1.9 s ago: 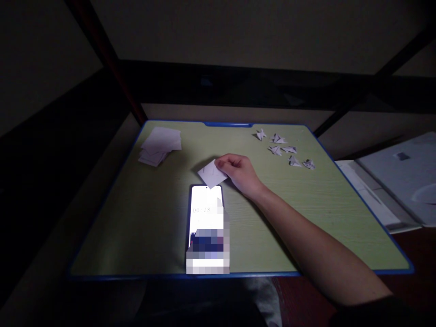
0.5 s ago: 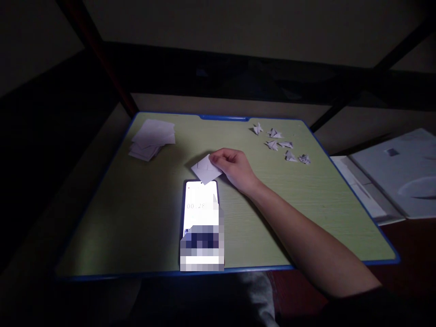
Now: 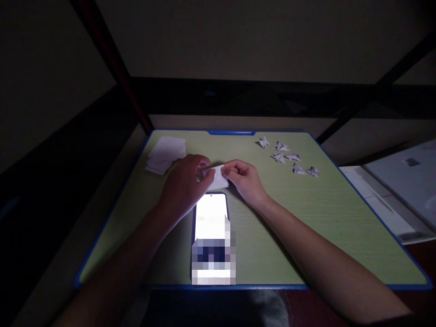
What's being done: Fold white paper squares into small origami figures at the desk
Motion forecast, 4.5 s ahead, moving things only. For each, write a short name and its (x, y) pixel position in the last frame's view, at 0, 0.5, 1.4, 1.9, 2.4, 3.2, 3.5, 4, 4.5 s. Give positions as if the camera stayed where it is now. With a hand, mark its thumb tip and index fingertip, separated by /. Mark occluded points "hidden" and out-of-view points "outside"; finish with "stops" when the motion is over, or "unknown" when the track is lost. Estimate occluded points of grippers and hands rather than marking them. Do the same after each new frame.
folded white paper square: (216, 177) (214, 180) (215, 184) (215, 183) (216, 183) (220, 182) (218, 184) (219, 186) (220, 187)
left hand: (210, 171)/(209, 166) (209, 177)/(210, 176) (211, 179)/(213, 180) (209, 179)/(211, 181) (211, 180)/(213, 181) (215, 174)/(217, 178) (216, 173)/(213, 177) (222, 181)/(215, 179) (219, 181)/(216, 177)
right hand: (221, 170)/(221, 171) (219, 173)/(221, 174) (222, 175)/(221, 179) (222, 177)/(221, 179) (223, 177)/(222, 180) (228, 173)/(226, 174) (224, 175)/(224, 178) stops

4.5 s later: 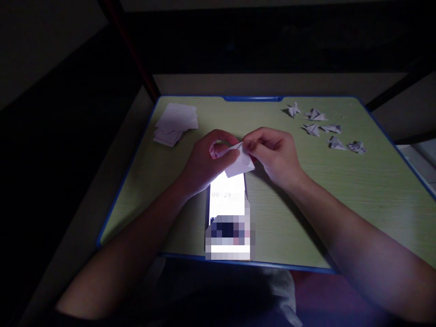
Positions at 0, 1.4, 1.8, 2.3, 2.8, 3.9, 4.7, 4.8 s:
left hand: (237, 153)/(234, 147) (235, 154)/(232, 148) (237, 155)/(232, 146) (241, 152)/(236, 158) (240, 152)/(235, 156) (239, 152)/(234, 161) stops
right hand: (243, 145)/(243, 151) (230, 148)/(238, 149) (233, 145)/(237, 148) (239, 141)/(242, 146) (239, 141)/(240, 145) (240, 143)/(241, 148) (238, 141)/(239, 151) (242, 139)/(239, 151)

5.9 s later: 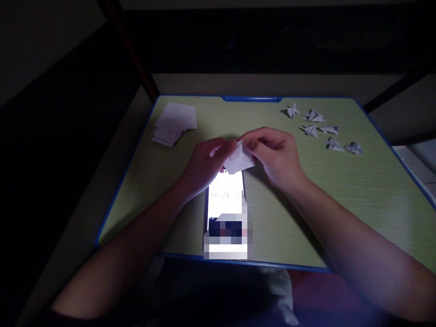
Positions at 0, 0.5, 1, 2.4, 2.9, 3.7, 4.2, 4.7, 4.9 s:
left hand: (237, 145)/(233, 159) (238, 146)/(236, 155) (239, 148)/(236, 155) (230, 150)/(230, 154) (231, 150)/(231, 154) (234, 143)/(233, 147) (237, 152)/(238, 161) stops

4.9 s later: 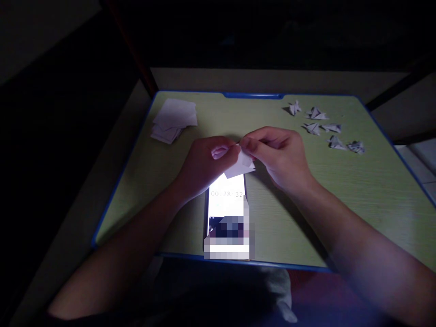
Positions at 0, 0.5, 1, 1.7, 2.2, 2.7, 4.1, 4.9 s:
folded white paper square: (238, 162) (242, 158) (242, 157) (241, 158) (244, 156) stops
left hand: (239, 149)/(240, 158) (243, 149)/(239, 162) (242, 150)/(236, 162) (241, 150)/(238, 161) (245, 150)/(238, 164) stops
right hand: (239, 143)/(241, 147) (242, 139)/(243, 145) (242, 137)/(243, 143) (241, 144)/(245, 144) (244, 140)/(250, 142) (245, 139)/(251, 143) (243, 136)/(240, 142) (245, 136)/(244, 145)

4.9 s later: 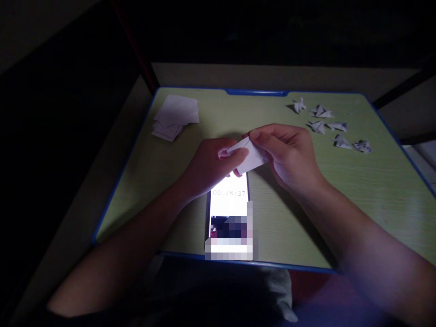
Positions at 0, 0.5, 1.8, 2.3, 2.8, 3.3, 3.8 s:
folded white paper square: (248, 154) (249, 153) (248, 154) (247, 152) (247, 151) (249, 147) (249, 145)
left hand: (248, 153)/(243, 166) (247, 150)/(243, 164) (247, 150)/(240, 166) (249, 150)/(242, 164) (246, 150)/(242, 163) (244, 151)/(242, 158) (243, 148)/(238, 155)

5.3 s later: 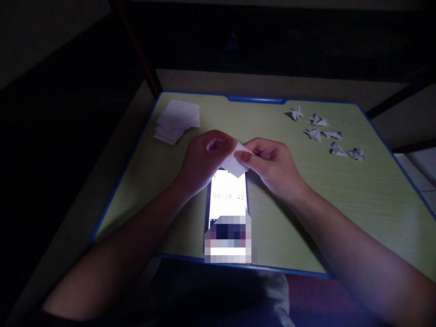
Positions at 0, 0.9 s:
folded white paper square: (236, 159) (246, 156)
left hand: (236, 144)/(231, 150) (245, 155)/(239, 166)
right hand: (230, 157)/(240, 161) (245, 142)/(245, 149)

